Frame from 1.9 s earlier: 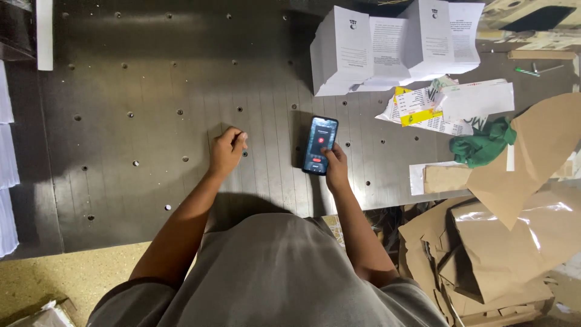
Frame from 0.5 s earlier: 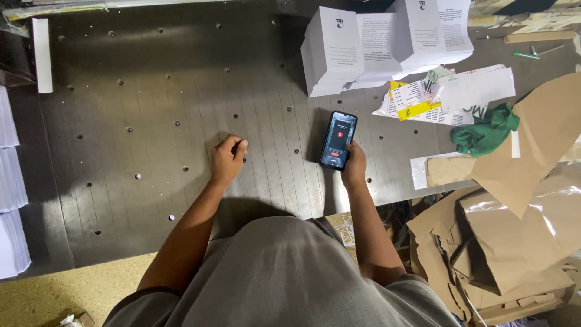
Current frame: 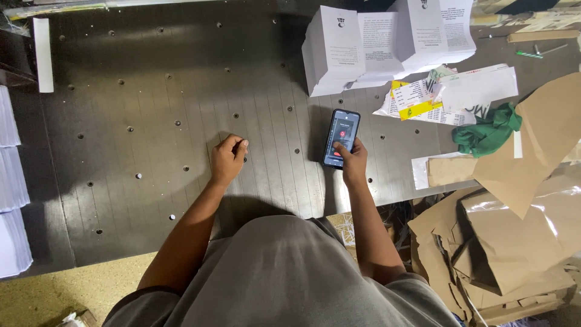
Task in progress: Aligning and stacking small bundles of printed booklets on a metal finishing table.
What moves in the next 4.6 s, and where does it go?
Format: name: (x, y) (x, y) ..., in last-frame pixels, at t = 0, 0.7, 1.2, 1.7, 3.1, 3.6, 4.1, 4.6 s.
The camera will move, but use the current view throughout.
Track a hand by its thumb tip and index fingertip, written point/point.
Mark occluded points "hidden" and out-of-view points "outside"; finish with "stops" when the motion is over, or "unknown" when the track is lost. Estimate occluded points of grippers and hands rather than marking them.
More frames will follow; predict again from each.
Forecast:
black smartphone: (341, 139) (343, 140) (341, 132) (344, 130) (369, 131) (372, 132) (375, 131) (380, 131)
right hand: (328, 142)/(337, 140) (343, 144)/(343, 145) (332, 155)/(342, 138) (338, 149)/(344, 134) (376, 137)/(373, 135) (375, 132)/(371, 132) (379, 130)/(376, 126) (386, 124)/(380, 123)

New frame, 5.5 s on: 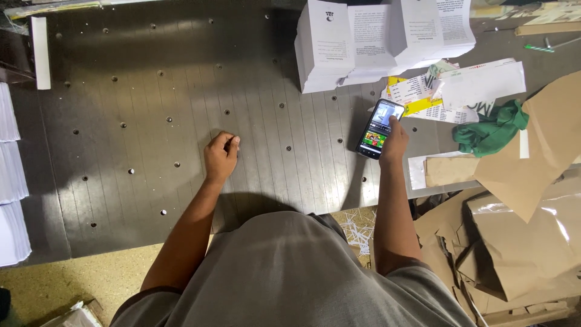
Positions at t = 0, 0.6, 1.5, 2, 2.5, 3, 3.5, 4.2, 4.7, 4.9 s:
black smartphone: (380, 129) (384, 128) (387, 126) (401, 125) hidden hidden hidden (414, 119) stops
small bundle of white printed booklets: (13, 235) (13, 235) (13, 235) (13, 235) (13, 235) (13, 235) (49, 227) (88, 235) (194, 173) (185, 181)
left hand: (236, 137)/(236, 143) (235, 137)/(236, 144) (236, 137)/(236, 143) (215, 179)/(217, 179) (135, 237)/(150, 235) outside (22, 272)/(35, 275) (44, 307)/(88, 263) (195, 209)/(167, 179) (194, 220)/(167, 188)
right hand: (385, 108)/(385, 113) (388, 107)/(387, 112) (387, 111)/(386, 118) (420, 128)/(424, 114) (357, 113)/(356, 111) (95, 224)/(94, 212) (56, 228)/(56, 200) (97, 244)/(126, 218) (207, 195)/(225, 171) (206, 214)/(219, 170)

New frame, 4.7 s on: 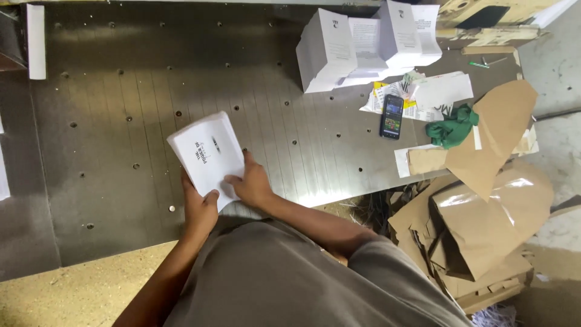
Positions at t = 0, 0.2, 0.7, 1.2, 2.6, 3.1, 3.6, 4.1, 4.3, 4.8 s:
small bundle of white printed booklets: (207, 159) (206, 162) (235, 159) (230, 169) (245, 175) (251, 166) (241, 163) (253, 169) (252, 170) (224, 169)
left hand: (215, 190)/(187, 160) (218, 198)/(191, 166) (233, 165)/(225, 149) (217, 187)/(177, 150) (231, 197)/(197, 158) (234, 189)/(205, 153) (212, 190)/(206, 154) (233, 185)/(213, 178) (231, 186)/(214, 181) (207, 187)/(182, 158)
right hand: (227, 176)/(240, 155) (237, 186)/(248, 145) (237, 154)/(245, 142) (234, 175)/(248, 128) (248, 188)/(257, 158) (250, 182)/(260, 153) (250, 175)/(251, 147) (245, 180)/(230, 168) (244, 181)/(231, 173) (233, 179)/(238, 152)

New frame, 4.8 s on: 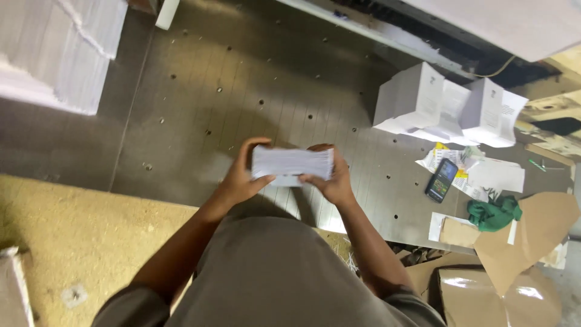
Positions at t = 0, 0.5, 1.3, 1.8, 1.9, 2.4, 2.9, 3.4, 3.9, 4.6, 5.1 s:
small bundle of white printed booklets: (291, 165) (296, 163) (285, 166) (281, 172) (277, 169) (261, 124) (289, 5) (289, 10) (286, 14) (293, 12) (290, 2)
left hand: (274, 175)/(264, 142) (272, 174)/(273, 147) (279, 177)/(276, 146) (280, 186)/(279, 168) (276, 184)/(275, 161) (245, 140)/(233, 139) (274, 15)/(266, 27) (277, 2)/(266, 14) (274, 4)/(268, 13) (288, 17)/(274, 25) (285, 20)/(258, 27)
right hand: (300, 178)/(314, 157) (299, 176)/(320, 150) (308, 178)/(304, 160) (303, 183)/(299, 166) (301, 181)/(299, 163) (274, 133)/(283, 144) (315, 21)/(325, 26) (323, 26)/(337, 23) (315, 42)/(333, 29) (301, 33)/(299, 55) (297, 37)/(295, 53)

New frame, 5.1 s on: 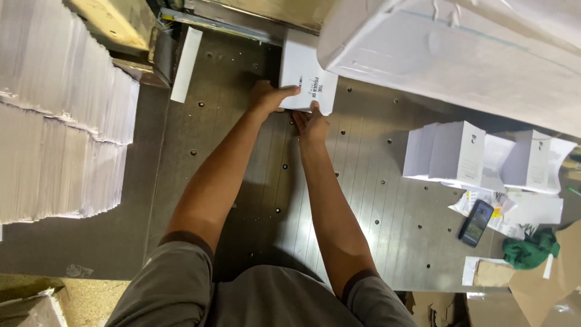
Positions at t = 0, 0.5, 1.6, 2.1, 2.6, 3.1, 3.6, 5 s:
small bundle of white printed booklets: (308, 74) (304, 79) (302, 61) (294, 56) (298, 52) (317, 62) stops
left hand: (302, 89)/(271, 86) (300, 90)/(275, 91) (285, 81)/(277, 69) (284, 77)/(276, 64) (285, 79)/(278, 60) (287, 95)/(270, 64) unknown
right hand: (315, 99)/(313, 111) (324, 104)/(309, 114) (318, 93)/(333, 95) (314, 86)/(329, 80) (312, 98)/(326, 87) (324, 106)/(337, 90) (442, 267)/(426, 281) (457, 270)/(440, 283)

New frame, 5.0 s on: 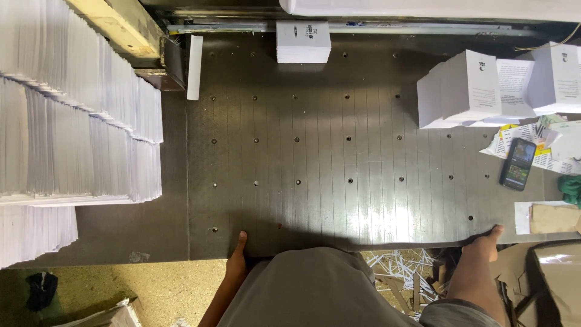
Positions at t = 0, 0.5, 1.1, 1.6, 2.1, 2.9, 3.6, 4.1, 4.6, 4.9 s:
small bundle of white printed booklets: (303, 41) (303, 41) (303, 41) (303, 41) (303, 41) (220, 195) (233, 266) (279, 230) (285, 229) (288, 227)
left hand: (244, 232)/(244, 251) (244, 233)/(242, 253) (241, 236)/(244, 253) (222, 213)/(221, 227) (221, 209)/(222, 223) (230, 248)/(240, 262) (219, 271)/(221, 259) (269, 222)/(256, 203) (265, 229)/(263, 191) (269, 218)/(265, 200)
right hand: (501, 225)/(487, 244) (501, 226)/(487, 245) (498, 227)/(483, 246) (314, 116)/(314, 107) (338, 58)/(342, 65) (241, 177)/(235, 158) (268, 209)/(250, 236) (293, 215)/(302, 186) (302, 221)/(310, 184) (306, 219)/(304, 200)

